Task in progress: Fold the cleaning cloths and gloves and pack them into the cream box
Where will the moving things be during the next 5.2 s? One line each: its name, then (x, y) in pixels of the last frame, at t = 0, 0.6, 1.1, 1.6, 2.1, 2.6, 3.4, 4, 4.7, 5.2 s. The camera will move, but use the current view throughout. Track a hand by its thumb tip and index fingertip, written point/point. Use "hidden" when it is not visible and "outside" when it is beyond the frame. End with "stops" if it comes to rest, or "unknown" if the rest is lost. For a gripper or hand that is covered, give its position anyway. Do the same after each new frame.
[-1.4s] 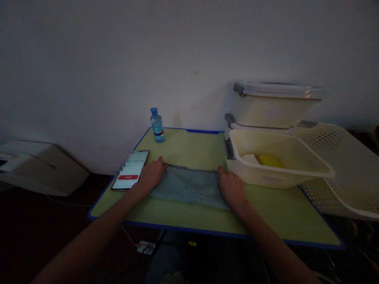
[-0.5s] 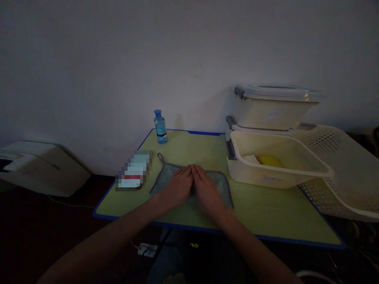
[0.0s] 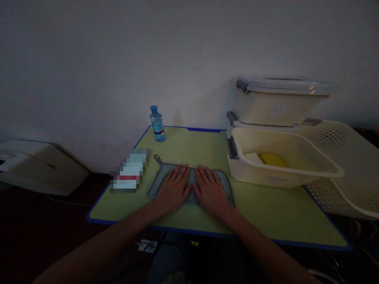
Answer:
grey-green mesh cleaning cloth: (191, 185) (192, 186) (193, 185) (199, 181) (200, 181) (200, 179) (198, 175) (197, 169) (199, 186) (200, 189)
left hand: (190, 185)/(190, 169) (183, 185)/(180, 168) (181, 181)/(183, 165) (185, 167)/(192, 158) (190, 165)/(193, 156) (199, 160)/(190, 150) (203, 158)/(203, 146) (214, 193)/(213, 173) (205, 238)/(215, 207) (187, 231)/(208, 219)

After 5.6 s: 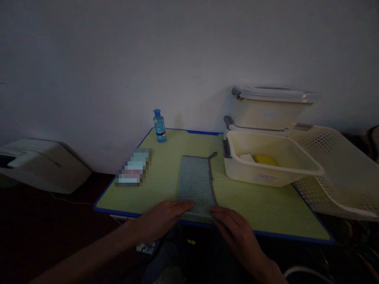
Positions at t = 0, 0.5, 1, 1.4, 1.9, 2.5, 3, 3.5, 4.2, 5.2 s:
grey-green mesh cleaning cloth: (196, 186) (198, 197) (198, 197) (198, 196) (197, 189) (198, 187) (197, 187) (197, 186) (199, 185) (191, 177)
left hand: (181, 215)/(196, 207) (185, 205)/(182, 213) (184, 192)/(179, 201) (185, 186)/(182, 194) (186, 170)/(185, 174) (188, 166)/(187, 171) (188, 167)/(186, 165) (188, 165)/(188, 162) (199, 187)/(199, 172) (187, 178)/(197, 167)
right hand: (218, 220)/(209, 215) (215, 204)/(216, 213) (215, 196)/(220, 208) (214, 190)/(214, 198) (209, 174)/(208, 178) (209, 170)/(209, 173) (210, 170)/(210, 169) (212, 168)/(208, 167) (202, 183)/(200, 171) (196, 198)/(195, 183)

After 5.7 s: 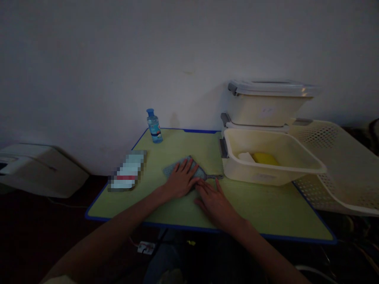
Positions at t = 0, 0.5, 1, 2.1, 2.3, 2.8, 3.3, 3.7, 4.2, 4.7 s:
grey-green mesh cleaning cloth: (185, 174) (186, 164) (188, 168) (186, 168) (186, 171) stops
left hand: (198, 178)/(198, 165) (196, 171)/(202, 159) (193, 185)/(201, 169) (198, 178)/(194, 178) (194, 171)/(192, 173) (193, 167)/(191, 168) (193, 166)/(190, 167) (192, 166)/(190, 167) (192, 165)/(190, 163) (191, 163)/(189, 161)
right hand: (197, 198)/(193, 186) (198, 178)/(192, 173) (209, 176)/(201, 179) (210, 177)/(196, 179) (210, 176)/(196, 178) (202, 179)/(197, 179) (200, 178)/(198, 178) (207, 180)/(202, 180) (204, 170)/(199, 171) (198, 174)/(200, 178)

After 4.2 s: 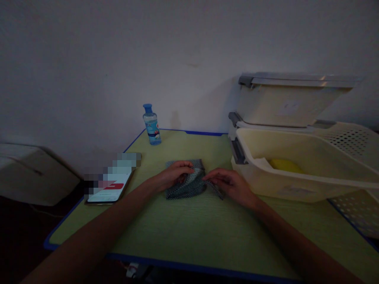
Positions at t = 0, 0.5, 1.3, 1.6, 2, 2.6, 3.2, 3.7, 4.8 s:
left hand: (196, 172)/(193, 170) (195, 170)/(193, 167) (188, 159)/(191, 162) (198, 168)/(194, 170) (203, 182)/(204, 183) (205, 185)/(208, 172) (199, 175)/(203, 164) (202, 182)/(203, 167) (204, 192)/(203, 183)
right hand: (212, 180)/(205, 180) (203, 184)/(206, 189) (199, 187)/(186, 185) (198, 187)/(190, 184) (207, 185)/(206, 188) (207, 185)/(208, 188) (207, 181)/(209, 182) (204, 182)/(200, 184) (207, 184)/(207, 185)

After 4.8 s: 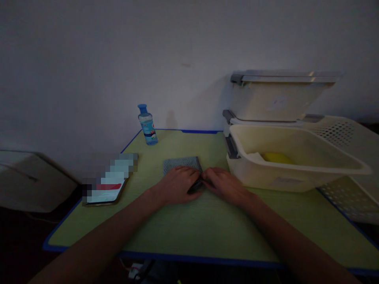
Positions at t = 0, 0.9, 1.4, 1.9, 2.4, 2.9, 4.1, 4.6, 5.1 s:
grey-green mesh cleaning cloth: (182, 172) (198, 181) (201, 204) (202, 211) (202, 209) (204, 208) (197, 188) (195, 193) (195, 193)
left hand: (200, 188)/(200, 179) (200, 175)/(199, 181) (196, 182)/(198, 174) (195, 180)/(198, 178) (196, 176)/(198, 177) (201, 177)/(203, 179) (201, 182)/(202, 164) (204, 184)/(209, 174) (209, 195)/(210, 172)
right hand: (204, 180)/(204, 181) (207, 172)/(215, 173) (202, 181)/(205, 180) (205, 180)/(204, 180) (203, 176)/(203, 177) (204, 173)/(204, 177) (188, 222)/(192, 223) (207, 175)/(206, 180) (213, 177)/(209, 177)

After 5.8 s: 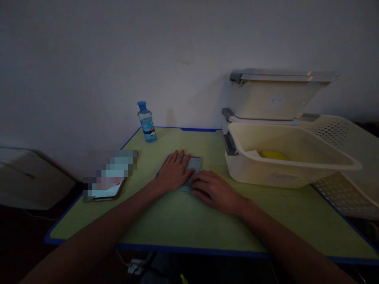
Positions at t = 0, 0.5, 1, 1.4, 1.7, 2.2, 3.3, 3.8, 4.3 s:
grey-green mesh cleaning cloth: (186, 174) (195, 180) (192, 180) (191, 182) (191, 183) (197, 174) (194, 169) (195, 169) (195, 187)
left hand: (194, 169)/(190, 155) (191, 166)/(185, 165) (198, 183)/(200, 166) (196, 186)/(200, 168) (197, 185)/(201, 167) (191, 178)/(196, 171) (186, 180)/(189, 180) (185, 178)/(189, 179) (186, 183)/(183, 188)
right hand: (193, 193)/(191, 190) (207, 172)/(207, 175) (190, 186)/(192, 165) (189, 198)/(194, 166) (190, 198)/(193, 166) (203, 197)/(198, 186) (200, 190)/(199, 184) (202, 183)/(202, 182) (204, 181)/(209, 190)

